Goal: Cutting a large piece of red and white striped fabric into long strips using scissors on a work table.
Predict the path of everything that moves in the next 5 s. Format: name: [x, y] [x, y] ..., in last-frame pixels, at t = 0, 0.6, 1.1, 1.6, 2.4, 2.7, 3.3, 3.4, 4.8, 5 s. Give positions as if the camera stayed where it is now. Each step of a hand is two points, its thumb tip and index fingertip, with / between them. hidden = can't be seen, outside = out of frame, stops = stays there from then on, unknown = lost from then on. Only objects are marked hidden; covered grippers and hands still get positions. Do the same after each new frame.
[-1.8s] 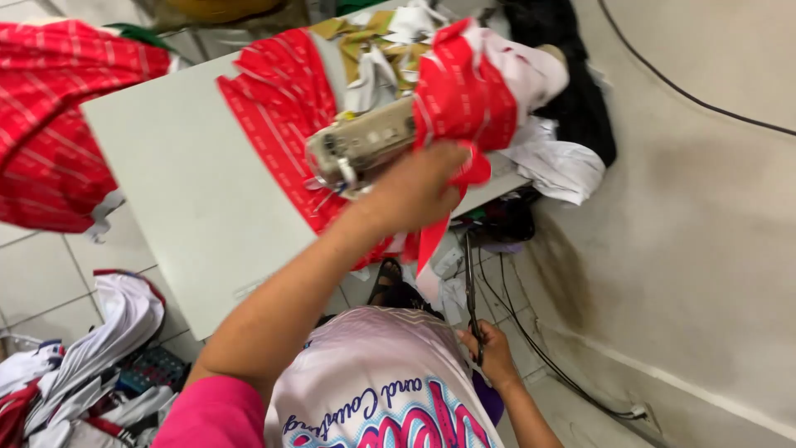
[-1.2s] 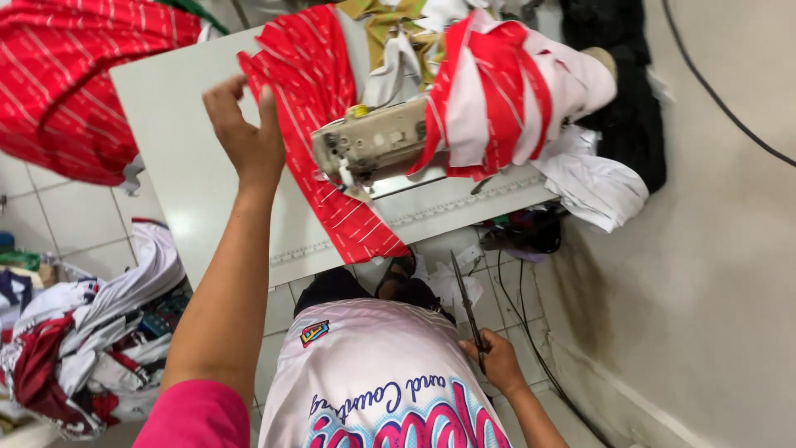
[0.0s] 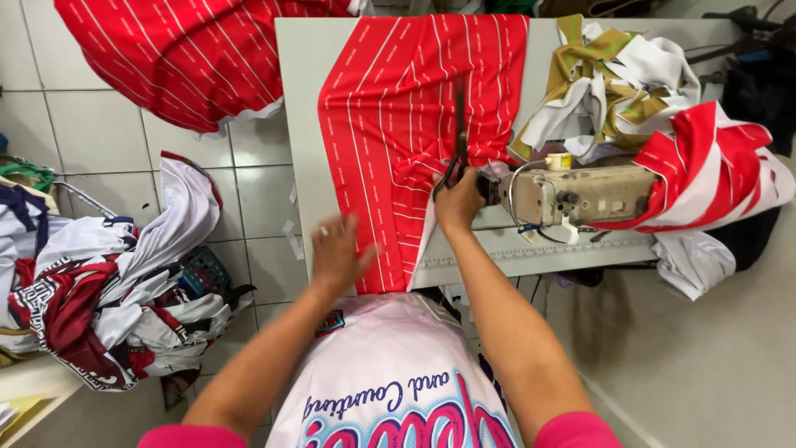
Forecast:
black tailoring scissors: [460, 143] [565, 140] outside [471, 213] [484, 253] [443, 310] [385, 362] [376, 357] [341, 289] [338, 284]
red striped fabric panel: [404, 131] [425, 71] [504, 82] [414, 168] [428, 191] [420, 184] [373, 198] [374, 217] [374, 238] [371, 228]
left hand: [375, 249]/[356, 216] [329, 92]/[319, 108] [226, 71]/[234, 100] [331, 230]/[322, 209] [362, 308]/[356, 281] [346, 306]/[342, 280] [305, 322]/[318, 294] [306, 332]/[320, 299] [301, 335]/[319, 300] [300, 335]/[318, 300]

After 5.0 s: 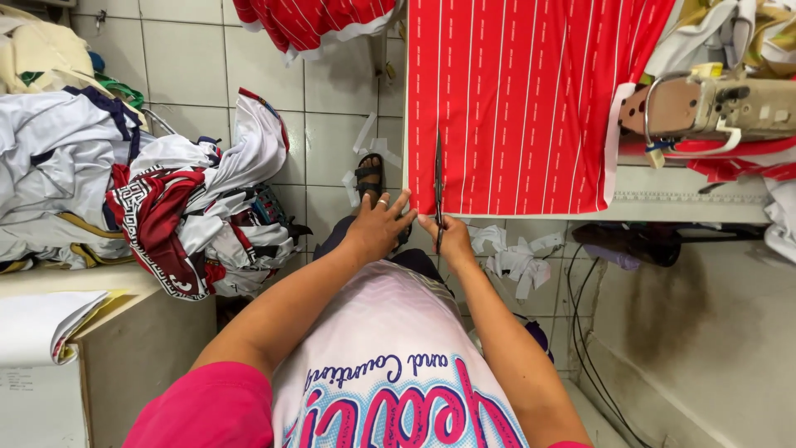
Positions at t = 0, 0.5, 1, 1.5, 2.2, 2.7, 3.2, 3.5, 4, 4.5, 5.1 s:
black tailoring scissors: [439, 194] [442, 158] [442, 106] [441, 71] [478, 268] [467, 257] [462, 239] [462, 219] [468, 183] [473, 134] [472, 98]
red striped fabric panel: [519, 102] [525, 78] [527, 62] [525, 52] [520, 90] [512, 126] [512, 129] [513, 117] [521, 91] [525, 78] [523, 67]
left hand: [392, 244]/[415, 211] [393, 236]/[414, 208] [388, 214]/[410, 203] [387, 202]/[407, 202] [391, 242]/[412, 221] [422, 244]/[439, 210] [421, 243]/[439, 210] [419, 242]/[436, 209] [419, 237]/[436, 210] [420, 231]/[436, 210] [419, 213]/[435, 207]
right hand: [418, 216]/[432, 234] [422, 179]/[437, 198] [422, 127]/[436, 151] [420, 98]/[436, 120] [475, 298]/[482, 313] [460, 280]/[459, 296] [445, 260]/[451, 274] [443, 246]/[456, 261] [446, 203]/[460, 221] [453, 158]/[464, 179] [451, 126]/[466, 146]

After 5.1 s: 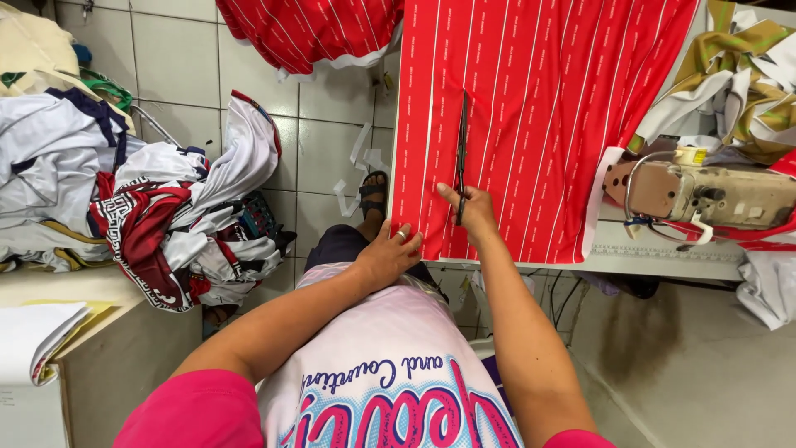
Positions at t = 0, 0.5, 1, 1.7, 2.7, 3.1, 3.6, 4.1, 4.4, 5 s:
black tailoring scissors: [461, 158] [465, 133] [476, 274] [472, 304] [477, 251] [483, 227] [487, 194] [490, 162] [495, 135] [502, 221]
red striped fabric panel: [516, 127] [519, 124] [512, 143] [498, 186] [505, 173] [511, 159] [515, 143] [516, 135] stops
left hand: [402, 262]/[419, 255] [401, 264]/[415, 255] [416, 273]/[435, 250] [425, 294]/[445, 259] [421, 289]/[445, 259] [421, 288]/[444, 260] [422, 281]/[444, 260] [427, 267]/[442, 258] [428, 263]/[441, 257] [429, 274]/[449, 255]
right hand: [439, 185]/[453, 203] [441, 160]/[457, 179] [470, 301]/[475, 319] [459, 326]/[463, 338] [455, 272]/[462, 288] [465, 246]/[471, 265] [466, 216]/[474, 235] [467, 189]/[479, 207] [475, 156]/[480, 181] [493, 247]/[490, 266]

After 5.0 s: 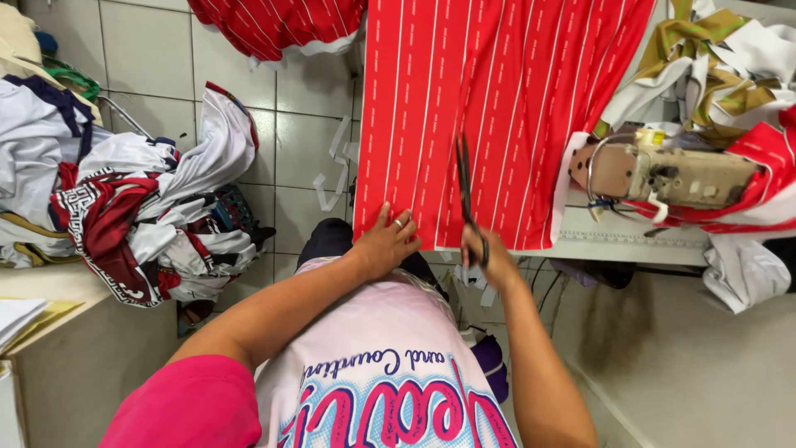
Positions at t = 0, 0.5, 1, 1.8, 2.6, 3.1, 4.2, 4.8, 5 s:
black tailoring scissors: [468, 203] [471, 308] [461, 283] [470, 236] [479, 185] [484, 147] [498, 111] [537, 203] [547, 237]
red striped fabric panel: [479, 118] [469, 162] [462, 174] [471, 152] [478, 129] [481, 119] [482, 105] [491, 124] [494, 126]
left hand: [398, 260]/[418, 241] [420, 281]/[442, 249] [421, 284]/[442, 249] [418, 282]/[441, 249] [417, 274]/[437, 249] [420, 260]/[437, 249] [422, 248]/[448, 231] [446, 241]/[457, 206] [449, 248]/[453, 243]
right hand: [459, 228]/[457, 249] [469, 329]/[463, 344] [444, 306]/[450, 315] [448, 259]/[456, 274] [456, 204]/[464, 222] [460, 169]/[470, 190] [478, 133]/[484, 159] [548, 242]/[553, 235] [563, 275]/[567, 269]

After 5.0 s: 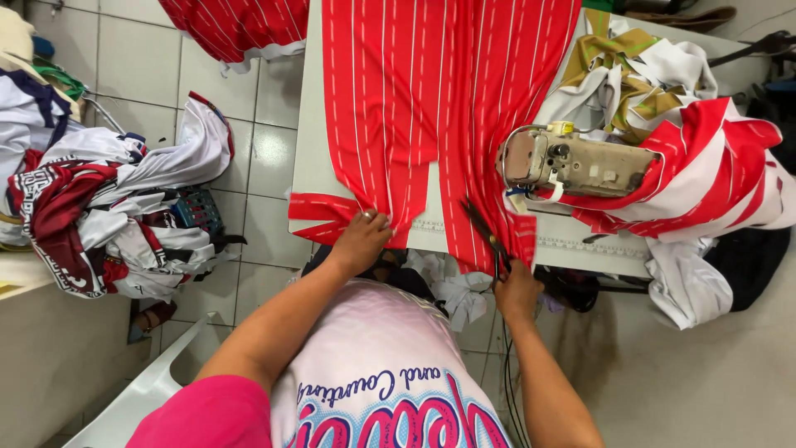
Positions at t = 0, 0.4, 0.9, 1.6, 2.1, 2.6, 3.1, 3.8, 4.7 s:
black tailoring scissors: [489, 239] [486, 274] [458, 150] [369, 247] [356, 234] [354, 218] [349, 179] [344, 142] [335, 90]
red striped fabric panel: [432, 124] [432, 145] [431, 139] [411, 126] [421, 127] stops
left hand: [385, 241]/[389, 236] [380, 287]/[378, 277] [348, 213]/[346, 174] [306, 205]/[327, 176] [298, 226]/[324, 194] [298, 225]/[323, 196] [298, 224]/[318, 194] [300, 222]/[320, 196] [296, 217]/[318, 198]
right hand: [504, 278]/[508, 272] [491, 309]/[503, 295] [444, 158]/[444, 179] [363, 277]/[371, 291] [344, 260]/[349, 270] [333, 241]/[348, 254] [328, 200]/[344, 218] [323, 171]/[341, 188] [316, 116]/[336, 136]

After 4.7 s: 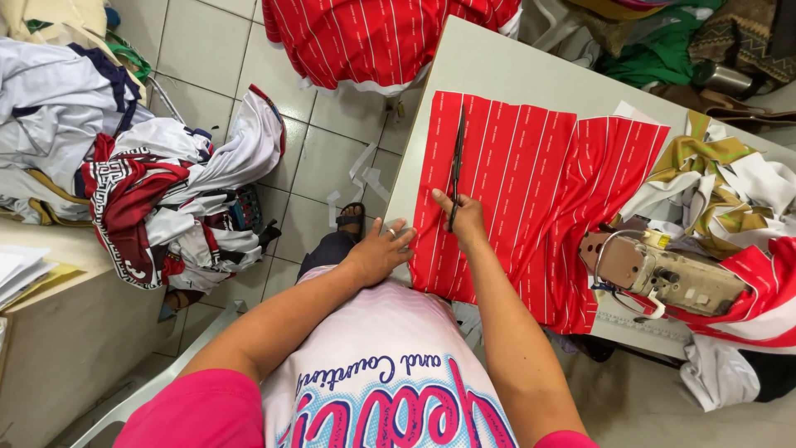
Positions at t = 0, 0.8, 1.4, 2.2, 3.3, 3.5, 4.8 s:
black tailoring scissors: [456, 168] [482, 256] [459, 288] [471, 251] [480, 197] [482, 190] [482, 329]
left hand: [387, 268]/[409, 253] [401, 275]/[427, 252] [409, 285]/[437, 265] [412, 290]/[436, 268] [410, 286]/[433, 267] [409, 286]/[433, 267] [437, 294]/[460, 266]
right hand: [434, 189]/[447, 208] [472, 284]/[475, 299] [445, 312]/[448, 323] [450, 274]/[459, 289] [459, 218]/[468, 235] [461, 207]/[469, 225] [475, 355]/[475, 372]

